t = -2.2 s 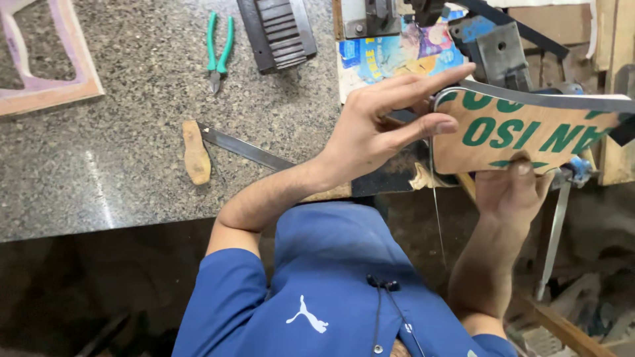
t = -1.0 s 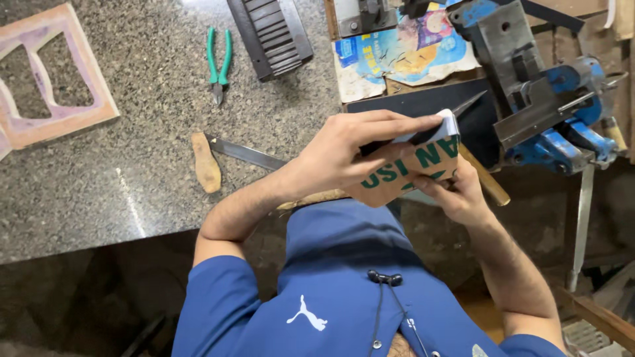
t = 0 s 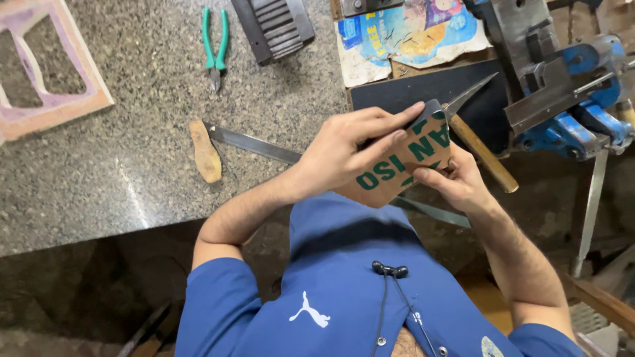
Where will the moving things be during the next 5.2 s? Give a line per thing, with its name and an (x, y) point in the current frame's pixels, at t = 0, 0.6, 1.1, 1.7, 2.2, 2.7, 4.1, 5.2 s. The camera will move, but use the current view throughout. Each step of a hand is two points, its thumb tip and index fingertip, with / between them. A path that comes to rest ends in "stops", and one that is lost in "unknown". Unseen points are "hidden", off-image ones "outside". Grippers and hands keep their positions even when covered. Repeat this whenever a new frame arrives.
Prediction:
wooden template with pink face and green-lettered back: (402, 164) (411, 159) (408, 146) (407, 146) (430, 142) (484, 157) (439, 137) (434, 166)
bent steel strip: (429, 109) (436, 106) (417, 94) (396, 105) (416, 105) (473, 116) (420, 131) (419, 94)
left hand: (400, 139)/(423, 107) (403, 140)/(426, 104) (398, 136)/(406, 97) (387, 142)/(389, 107) (407, 161)/(403, 122) (459, 171)/(454, 135) (415, 173)/(429, 125) (417, 172)/(443, 132)
right hand: (420, 173)/(414, 145) (428, 174)/(422, 148) (426, 155)/(443, 119) (410, 168)/(438, 110) (435, 167)/(452, 116) (486, 180)/(499, 129) (439, 158)/(452, 115) (426, 180)/(447, 125)

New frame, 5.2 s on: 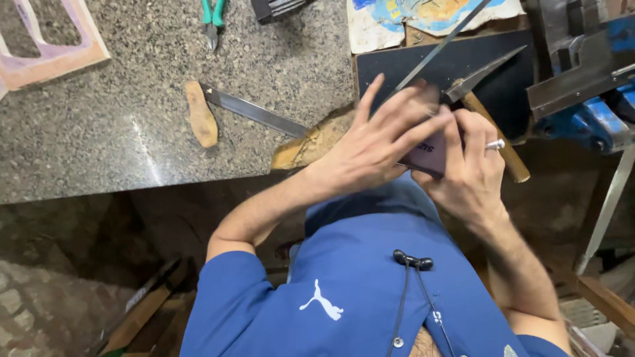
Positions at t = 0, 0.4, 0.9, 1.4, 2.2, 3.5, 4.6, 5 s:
wooden template with pink face and green-lettered back: (429, 151) (429, 138) (428, 153) (435, 164) (446, 162) (431, 173) (407, 113) (407, 113)
bent steel strip: (422, 67) (431, 92) (433, 108) (443, 121) (447, 119) (434, 132) outside outside
wooden-handled hammer: (484, 119) (484, 119) (484, 119) (484, 119) (484, 119) (484, 119) (495, 110) (526, 55)
left hand: (409, 155)/(440, 114) (383, 150)/(389, 115) (384, 159)/(398, 124) (394, 185)/(408, 135) (409, 164)/(414, 132) (405, 175)/(409, 149) outside outside
right hand: (421, 165)/(449, 105) (425, 175)/(466, 116) (426, 188)/(464, 126) (430, 195)/(472, 139) (438, 188)/(493, 155) (446, 189)/(459, 171) (483, 108)/(499, 93) (547, 35)/(521, 45)

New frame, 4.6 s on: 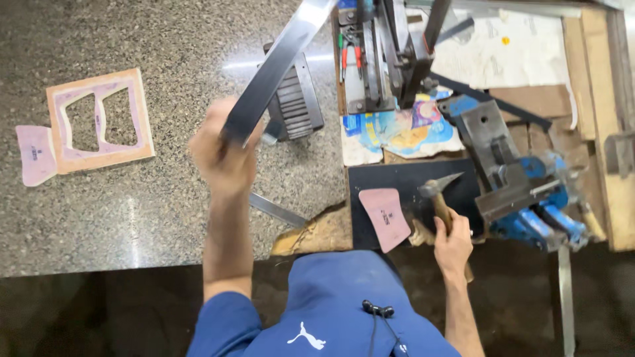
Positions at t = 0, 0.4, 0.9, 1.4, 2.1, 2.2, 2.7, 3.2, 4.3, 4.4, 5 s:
wooden template with pink face and green-lettered back: (385, 218) (385, 218) (385, 218) (385, 218) (385, 218) (385, 218) (385, 218) (385, 218) (380, 205) (390, 216) (400, 241)
bent steel strip: (268, 79) (403, 12) outside (422, 131) (350, 70) (346, 70) (345, 71) (347, 64) (395, 121) (377, 126) (391, 201)
wooden-handled hammer: (444, 216) (459, 183) (474, 136) (465, 164) (450, 161) (444, 161) (423, 134) (424, 126) (431, 231) stops
left hand: (257, 134)/(255, 135) (400, 16)/(400, 11) outside (404, 123)/(413, 130) (395, 102)/(397, 91) (396, 99)/(397, 86) (377, 98)/(395, 84) (377, 98)/(394, 86) (372, 140)/(380, 133) (356, 145)/(364, 139) (364, 215)/(371, 208)
right hand: (439, 214)/(449, 204) (472, 168)/(458, 172) (492, 130)/(476, 132) (470, 160)/(457, 157) (441, 172)/(439, 169) (434, 173)/(433, 171) (410, 145)/(424, 132) (414, 136)/(422, 127) (367, 221)/(400, 192) (378, 220)/(411, 194) (410, 242)/(439, 224)

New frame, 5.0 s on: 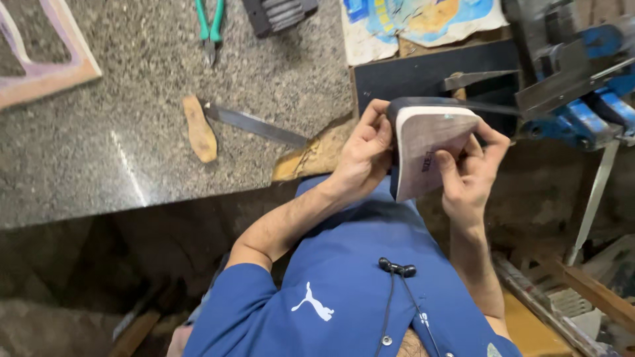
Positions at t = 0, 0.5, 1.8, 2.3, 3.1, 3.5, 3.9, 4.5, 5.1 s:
wooden template with pink face and green-lettered back: (429, 151) (412, 196) (403, 195) (403, 182) (462, 207) (453, 218) (458, 224) (456, 222) (414, 120)
bent steel strip: (422, 101) (412, 163) (421, 156) (424, 136) (400, 182) (408, 173) (380, 154) (366, 148) (366, 133)
left hand: (386, 123)/(394, 113) (381, 170)/(403, 162) (380, 167)/(391, 162) (376, 165)/(389, 153) (403, 222)/(402, 198) (396, 205)/(405, 199) (395, 222)/(409, 219) (388, 226)/(404, 227) (346, 136)/(373, 140)
right hand: (440, 151)/(478, 125) (419, 204)/(451, 181) (377, 218)/(433, 165) (388, 208)/(431, 149) (455, 230)/(430, 201) (451, 240)/(417, 215) (454, 248)/(418, 224) (459, 248)/(415, 224) (404, 138)/(389, 122)

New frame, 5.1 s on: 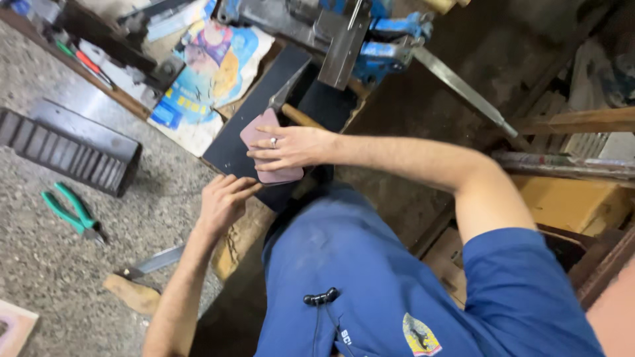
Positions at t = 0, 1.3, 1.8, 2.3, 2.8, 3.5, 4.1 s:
wooden template with pink face and green-lettered back: (271, 149) (253, 152) (260, 161) stops
bent steel strip: (253, 184) (270, 182) (269, 172) (284, 51) outside stops
left hand: (241, 199)/(261, 185) (256, 203)/(260, 185) (243, 193)/(251, 176) (275, 74)/(280, 47) (286, 6)/outside outside (284, 3)/outside
right hand: (276, 167)/(251, 168) (285, 189)/(266, 164) (278, 179)/(273, 158) (449, 107)/(486, 78) (495, 109)/(512, 109) (488, 110)/(498, 108) (486, 113)/(493, 107)

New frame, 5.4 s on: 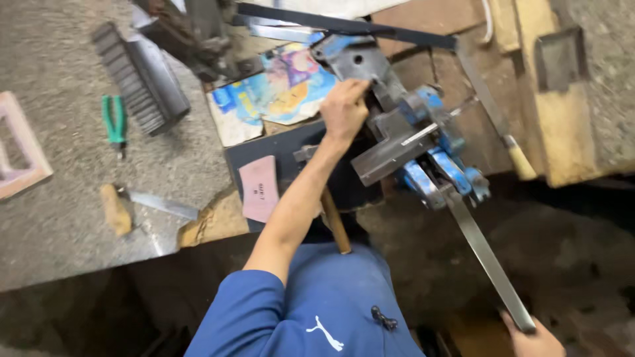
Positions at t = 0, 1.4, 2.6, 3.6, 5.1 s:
wooden template with pink face and green-lettered back: (259, 188) (259, 188) (259, 181) (306, 180) (235, 225)
bent steel strip: (371, 84) (264, 267) (132, 195) (178, 206) (222, 191)
left hand: (366, 81)/(374, 71) (249, 232)/(256, 224) (119, 208)/(137, 197) (172, 192)/(186, 187) (202, 206)/(225, 195)
right hand: (494, 297)/(503, 301) (304, 298)/(292, 293) (245, 187)/(266, 150) (308, 188)/(315, 176) (246, 240)/(220, 212)

